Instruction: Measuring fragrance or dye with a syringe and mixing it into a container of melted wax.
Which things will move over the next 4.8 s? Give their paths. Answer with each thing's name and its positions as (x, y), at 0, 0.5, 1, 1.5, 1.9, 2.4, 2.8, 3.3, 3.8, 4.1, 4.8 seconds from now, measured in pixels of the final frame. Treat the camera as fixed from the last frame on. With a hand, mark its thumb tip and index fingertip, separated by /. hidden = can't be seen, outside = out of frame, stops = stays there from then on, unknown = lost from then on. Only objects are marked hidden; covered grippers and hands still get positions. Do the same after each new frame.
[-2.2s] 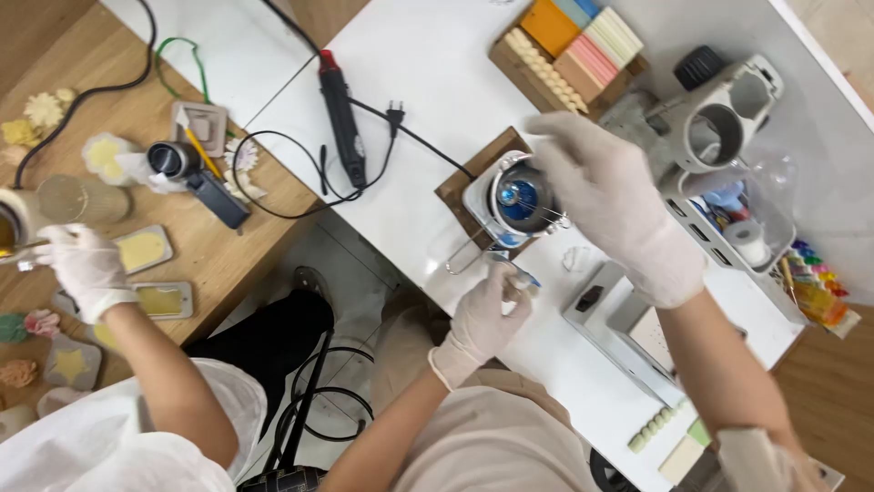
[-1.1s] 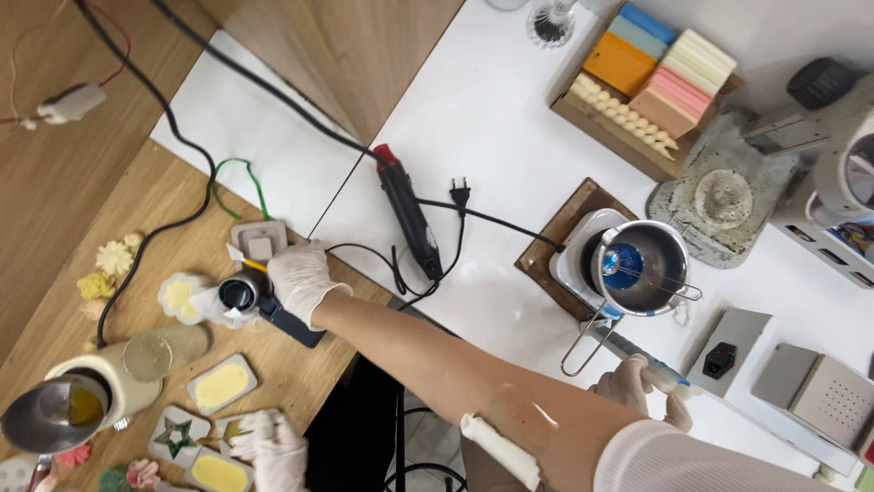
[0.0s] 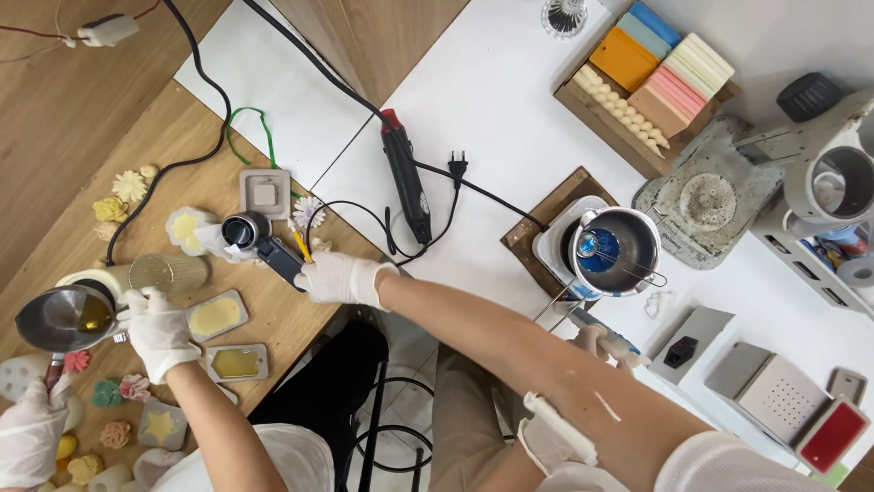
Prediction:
translucent silicone taper candle mold: (606, 339) (600, 334) (588, 326) (602, 323) (594, 323) stops
yellow-handled scraper with white blade: (302, 246) (466, 298) (738, 383) (628, 367) (620, 339) (628, 320) (622, 322) (618, 327) (620, 329) (622, 329) (627, 333)
left hand: (132, 305)/(126, 308) (514, 344)/(503, 321) (589, 356)/(579, 328) (600, 353)/(586, 323) (592, 352)/(578, 324) (594, 353)/(584, 323) (598, 358)/(586, 323) stops
right hand: (319, 286)/(316, 286) (318, 230)/(304, 222) (785, 330)/(768, 312) (635, 381)/(621, 368) (631, 349)/(621, 334) (636, 326)/(632, 318) (629, 326)/(632, 317) (622, 330)/(628, 324) (623, 333)/(633, 326) (624, 332)/(632, 329) (629, 336)/(638, 331)

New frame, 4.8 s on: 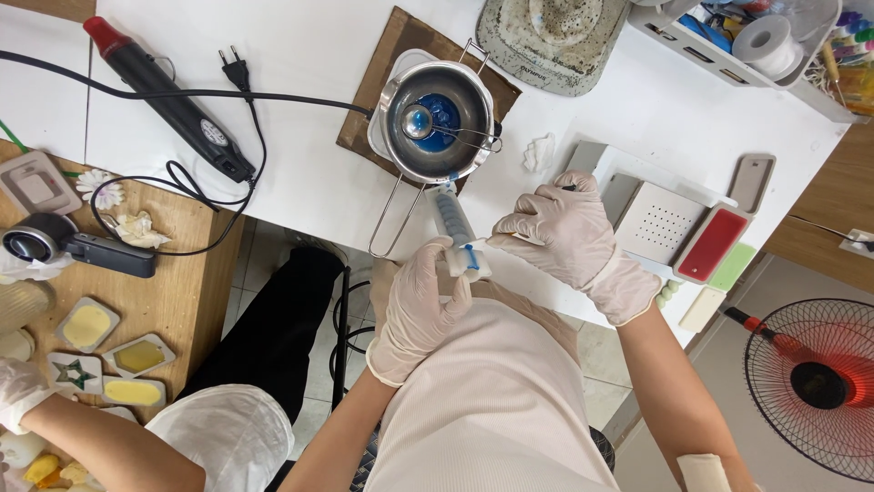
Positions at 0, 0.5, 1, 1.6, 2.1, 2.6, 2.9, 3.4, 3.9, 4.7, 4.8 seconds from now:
yellow-handled scraper with white blade: (496, 239) (503, 243) (507, 251) (526, 161) (506, 131) (491, 181) (496, 184) (500, 189) (514, 199) (510, 227) (506, 225)
right hand: (496, 244)/(506, 235) (501, 249)/(510, 239) (506, 257)/(512, 245) (533, 174)/(526, 156) (504, 146)/(506, 119) (486, 193)/(489, 170) (492, 197)/(495, 174) (498, 203)/(501, 179) (527, 209)/(513, 198) (504, 233)/(506, 224) (498, 232)/(504, 224)

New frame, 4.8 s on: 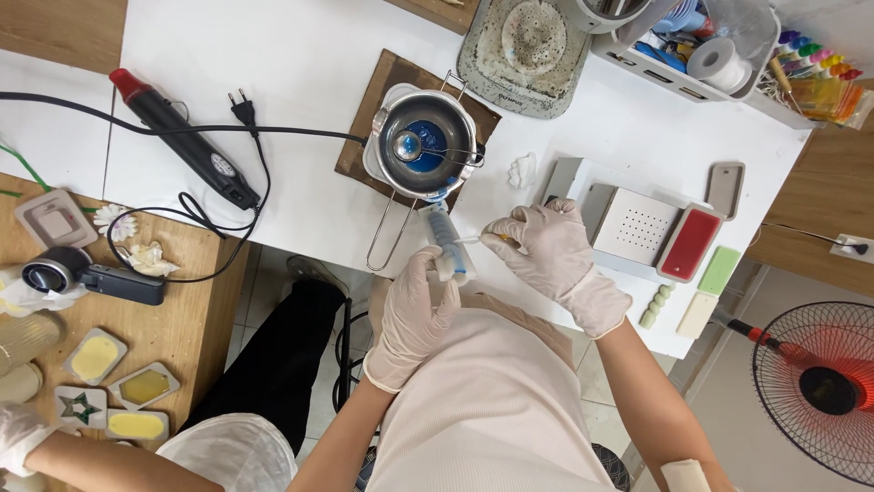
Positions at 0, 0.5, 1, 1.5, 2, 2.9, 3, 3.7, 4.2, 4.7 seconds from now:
yellow-handled scraper with white blade: (493, 236) (480, 241) (479, 244) (481, 249) (485, 257) (494, 240) (491, 242) (494, 247) (498, 258) (493, 245)
right hand: (486, 243)/(491, 236) (473, 240)/(494, 234) (473, 243)/(494, 233) (478, 248)/(499, 243) (483, 257)/(500, 248) (481, 245)/(499, 242) (480, 247)/(495, 243) (480, 251)/(499, 249) (484, 264)/(500, 258) (480, 250)/(497, 245)

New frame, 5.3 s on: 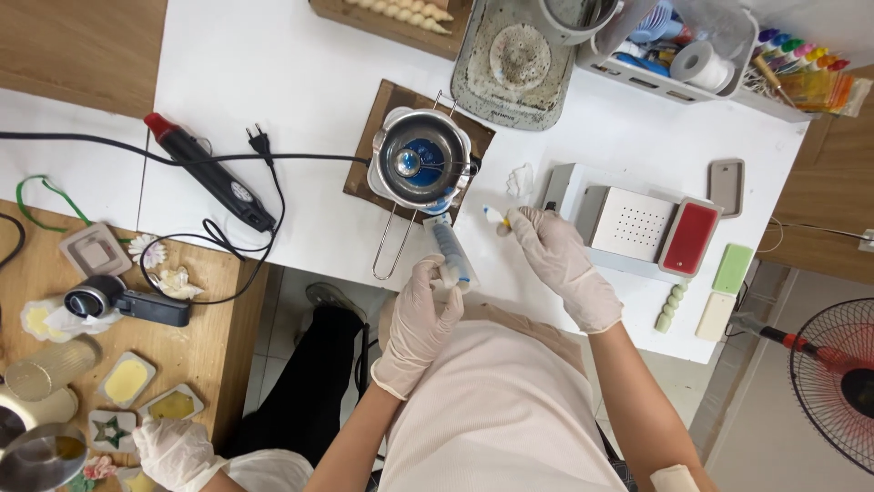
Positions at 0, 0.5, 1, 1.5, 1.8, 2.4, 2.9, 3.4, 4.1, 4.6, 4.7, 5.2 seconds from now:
translucent silicone taper candle mold: (449, 253) (456, 260) (458, 266) (457, 269) (454, 263) (446, 237) (440, 231) (444, 237) stops
yellow-handled scraper with white blade: (507, 223) (475, 204) (475, 210) (482, 218) (492, 221) (488, 215) (455, 209) (458, 209) (457, 209) (464, 205) (464, 206) (470, 211)
left hand: (462, 289)/(440, 257) (463, 288)/(447, 262) (466, 294)/(449, 269) (461, 289)/(445, 266) (458, 281)/(442, 258) (449, 249)/(440, 231) stops
right hand: (510, 217)/(506, 235) (479, 213)/(482, 205) (475, 220)/(482, 210) (480, 226)/(486, 217) (491, 230)/(495, 219) (491, 226)/(496, 209) (465, 207)/(459, 201) (463, 214)/(465, 198) (471, 213)/(455, 208) (478, 208)/(459, 211) (479, 208)/(461, 210) (486, 226)/(480, 213)

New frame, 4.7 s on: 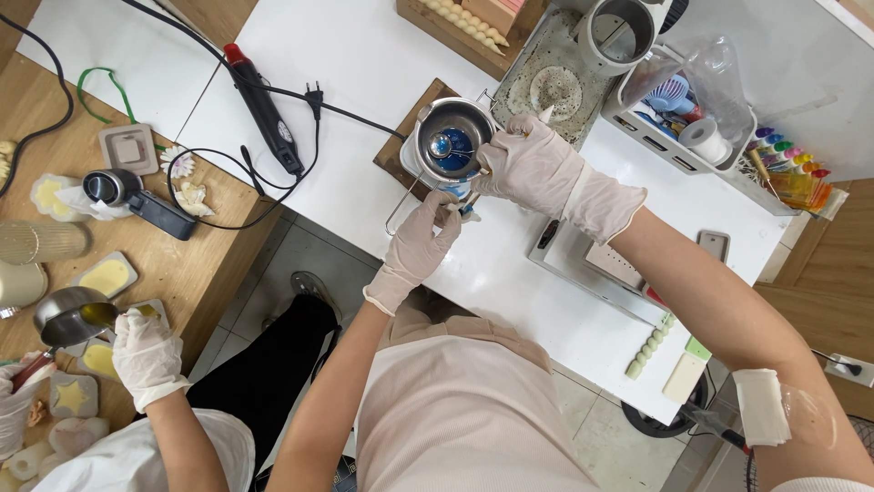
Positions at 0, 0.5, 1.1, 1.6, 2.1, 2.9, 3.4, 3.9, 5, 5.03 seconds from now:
yellow-handled scraper with white blade: (483, 180) (487, 189) (510, 184) (488, 198) (492, 196) (488, 189) (491, 197) (505, 222) (473, 230) (473, 231)
left hand: (459, 216)/(453, 205) (460, 215)/(453, 204) (460, 224)/(455, 209) (461, 226)/(457, 211) (460, 228)/(456, 212) (456, 238)/(450, 219) (455, 237)/(449, 218) (447, 237)/(442, 215) (440, 241)/(433, 219) (440, 242)/(433, 220)
right hand: (496, 185)/(480, 184) (498, 205)/(495, 195) (503, 188)/(505, 184) (478, 198)/(487, 193) (483, 196)/(494, 187) (486, 195)/(494, 187) (484, 203)/(494, 196) (499, 222)/(502, 214) (457, 242)/(459, 223) (454, 244)/(461, 221)

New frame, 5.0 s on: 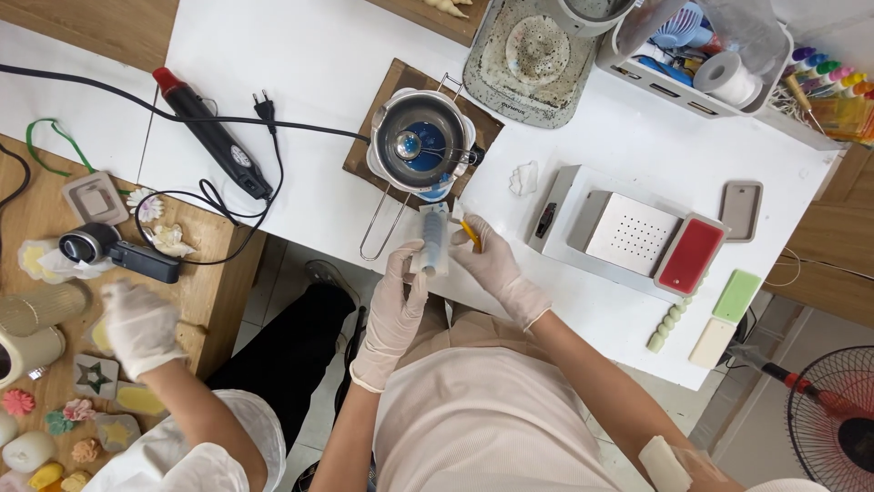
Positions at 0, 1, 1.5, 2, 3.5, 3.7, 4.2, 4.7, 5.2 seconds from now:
translucent silicone taper candle mold: (432, 242) (438, 251) (457, 258) (482, 259) (611, 188) (639, 148) outside outside outside
yellow-handled scraper with white blade: (470, 232) (458, 263) (478, 265) (510, 266) (647, 221) (681, 181) (823, 2) outside (641, 26)
left hand: (427, 272)/(419, 243) (449, 297)/(433, 263) (473, 302)/(451, 267) (494, 298)/(474, 263) (471, 269)/(469, 245) (472, 274)/(470, 251) (483, 277)/(486, 252) outside outside
right hand: (451, 251)/(456, 222) (448, 280)/(441, 252) (464, 286)/(462, 255) (484, 283)/(489, 253) (597, 203)/(626, 182) (626, 167)/(655, 146) outside outside (585, 32)/outside

